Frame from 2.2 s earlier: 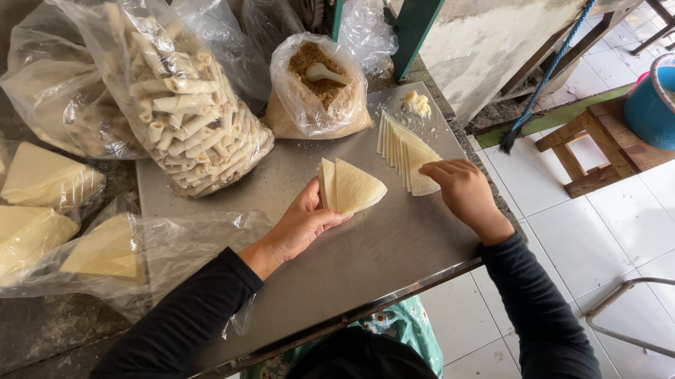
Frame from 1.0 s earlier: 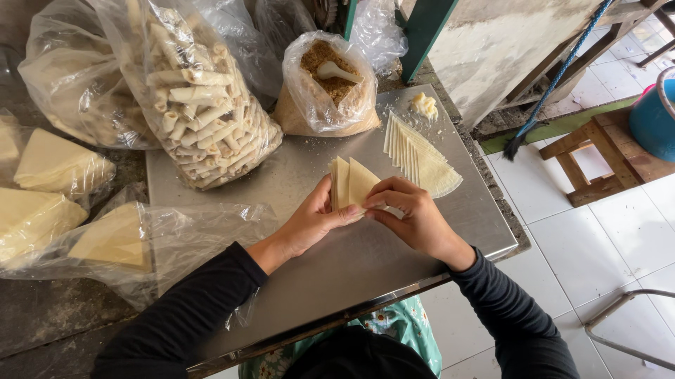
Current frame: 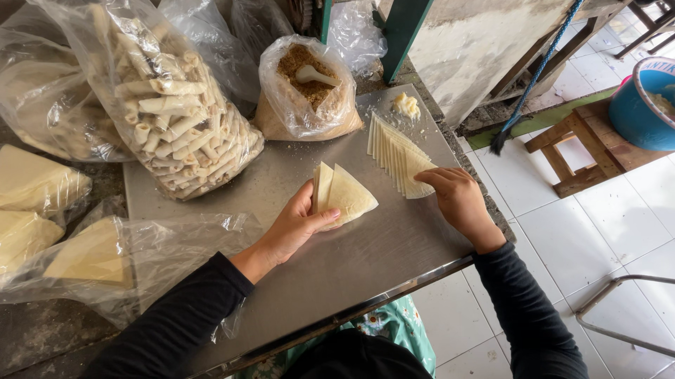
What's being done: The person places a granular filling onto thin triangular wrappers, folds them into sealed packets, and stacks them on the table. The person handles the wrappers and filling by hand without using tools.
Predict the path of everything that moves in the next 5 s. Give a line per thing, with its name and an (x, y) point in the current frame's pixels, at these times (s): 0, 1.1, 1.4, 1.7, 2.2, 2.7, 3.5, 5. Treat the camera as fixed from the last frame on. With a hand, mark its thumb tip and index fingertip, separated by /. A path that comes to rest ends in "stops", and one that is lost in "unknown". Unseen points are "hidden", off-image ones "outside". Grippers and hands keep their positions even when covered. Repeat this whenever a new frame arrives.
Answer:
thin triangular wrapper: hidden (354, 198) (357, 201) (357, 203) (365, 199) (422, 183) (428, 179) (428, 179)
left hand: (337, 210)/(339, 184) (346, 228)/(347, 192) (347, 238)/(349, 189) (346, 226)/(349, 192) (346, 216)/(347, 193) (342, 213)/(345, 188) (335, 235)/(344, 181) (346, 221)/(344, 184)
right hand: (435, 182)/(420, 176) (359, 235)/(353, 218) (365, 228)/(360, 221) (360, 229)/(360, 213) (377, 206)/(372, 198) (438, 178)/(421, 171) (385, 222)/(382, 202) (356, 223)/(354, 212)

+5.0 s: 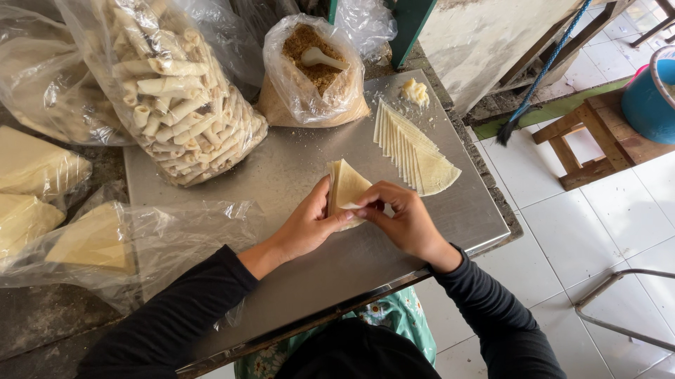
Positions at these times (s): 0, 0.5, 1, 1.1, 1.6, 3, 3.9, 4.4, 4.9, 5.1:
stack of triangular wrappers: (346, 189) (353, 193) (353, 193) (353, 193) (348, 192) (356, 196) stops
thin triangular wrapper: (353, 187) (464, 139) (438, 172) (438, 173) (442, 183) hidden hidden hidden hidden hidden
thin triangular wrapper: hidden hidden hidden hidden (354, 189) (440, 177) hidden hidden hidden hidden
thin triangular wrapper: hidden hidden hidden hidden hidden hidden (411, 181) (438, 187) (439, 183) (443, 183)
left hand: (351, 212)/(350, 174) (351, 210)/(351, 179) (350, 209)/(350, 177) (350, 209)/(351, 179) (349, 204)/(352, 177) (349, 200)/(352, 183) (344, 225)/(356, 183) stops
right hand: (361, 215)/(360, 203) (477, 140)/(468, 133) (448, 188)/(436, 181) (447, 191)/(434, 182) (365, 226)/(367, 205) (431, 207)/(432, 188) (429, 175)/(420, 177) (459, 188)/(442, 182) (439, 208)/(433, 193) (407, 224)/(409, 193)

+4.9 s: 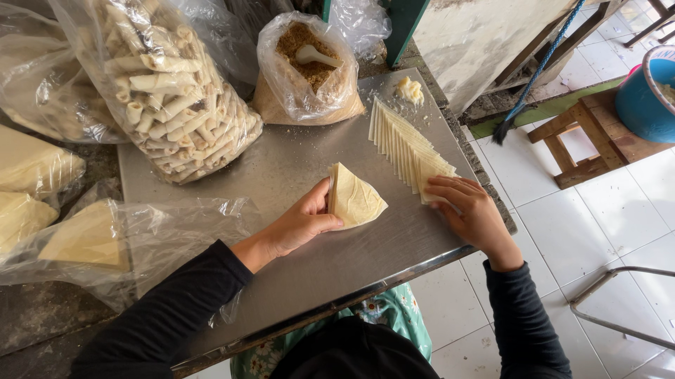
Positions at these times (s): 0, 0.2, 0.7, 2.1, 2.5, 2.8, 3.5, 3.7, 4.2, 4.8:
stack of triangular wrappers: (354, 197) (353, 198) (357, 203) (91, 240) (101, 245) (110, 250) stops
thin triangular wrapper: (358, 197) (356, 198) (403, 170) (438, 194) (445, 190) stops
left hand: (340, 221)/(350, 179) (343, 220)/(352, 182) (349, 217)/(358, 185) (64, 249)/(51, 241) (119, 197)/(89, 178) (384, 184)/(356, 140) (438, 184)/(410, 147) (439, 183)/(409, 148) (434, 179)/(402, 148) (433, 179)/(401, 147)
right hand: (434, 205)/(427, 189) (402, 221)/(403, 190) (427, 168)/(416, 163) (438, 221)/(437, 202) (467, 131)/(446, 115) (437, 95)/(408, 78) (426, 100)/(410, 92) (443, 106)/(422, 105) (450, 170)/(430, 167) (466, 158)/(432, 159)

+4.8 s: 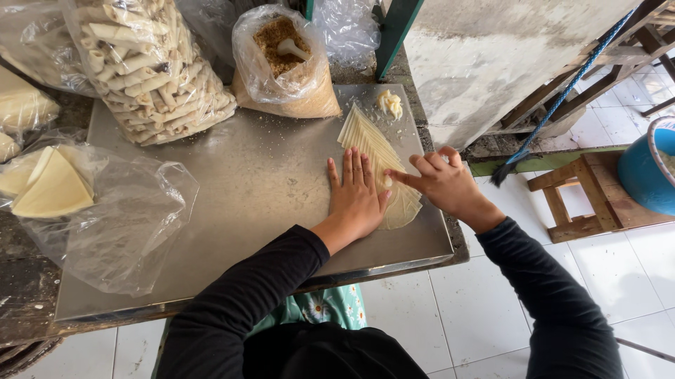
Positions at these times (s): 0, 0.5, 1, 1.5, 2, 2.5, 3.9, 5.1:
right hand: (421, 175)/(387, 169) (430, 178)/(389, 179) (416, 155)/(383, 177) (400, 129)/(369, 151) (392, 105)/(364, 102) (396, 113)/(382, 98) (385, 123)/(356, 120) (409, 110)/(384, 99)

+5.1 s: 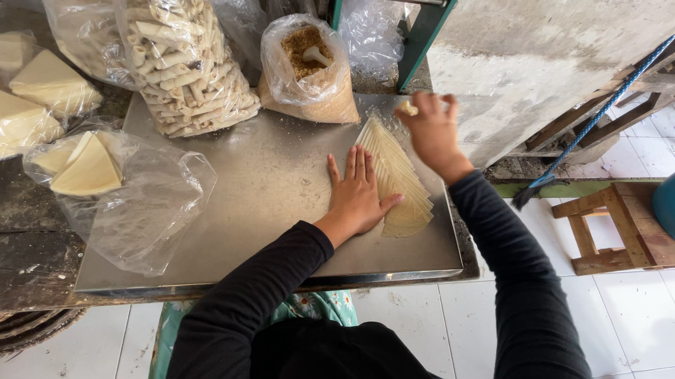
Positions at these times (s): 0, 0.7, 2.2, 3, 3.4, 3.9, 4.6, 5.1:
thin triangular wrapper: (406, 214) (406, 214) (306, 186) (313, 187) (306, 189) (301, 189) (285, 188) (283, 188)
left hand: (400, 194)/(367, 151) (399, 191)/(367, 149) (332, 253)/(338, 240) (288, 194)/(288, 193) (287, 193)/(278, 191) (287, 194)/(276, 189) (274, 170)/(266, 166) (276, 55)/(264, 36)
right hand: (425, 123)/(402, 110) (453, 147)/(424, 121) (312, 206)/(308, 200) (314, 214)/(306, 198) (367, 173)/(354, 158) (361, 153)/(354, 140) (357, 128)/(360, 112) (316, 54)/(310, 45)

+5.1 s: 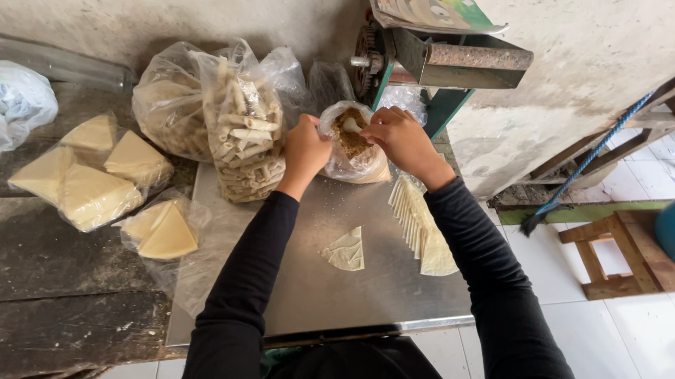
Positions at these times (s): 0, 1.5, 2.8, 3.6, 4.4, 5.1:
thin triangular wrapper: (346, 251) (339, 246) (341, 250) (340, 264) (338, 271) (336, 279)
small white plastic spoon: (354, 126) (368, 131) (380, 118) (390, 120) (364, 247) hidden
left hand: (326, 135)/(316, 119) (328, 244)/(322, 227) (327, 254)/(323, 244) (324, 262)/(321, 256) (323, 271)/(320, 261) (323, 274)/(318, 264)
right hand: (368, 140)/(364, 134) (382, 121)/(379, 121) (404, 104)/(394, 107) (426, 116)/(413, 119) (395, 256)/(383, 256) (363, 284)/(356, 281)

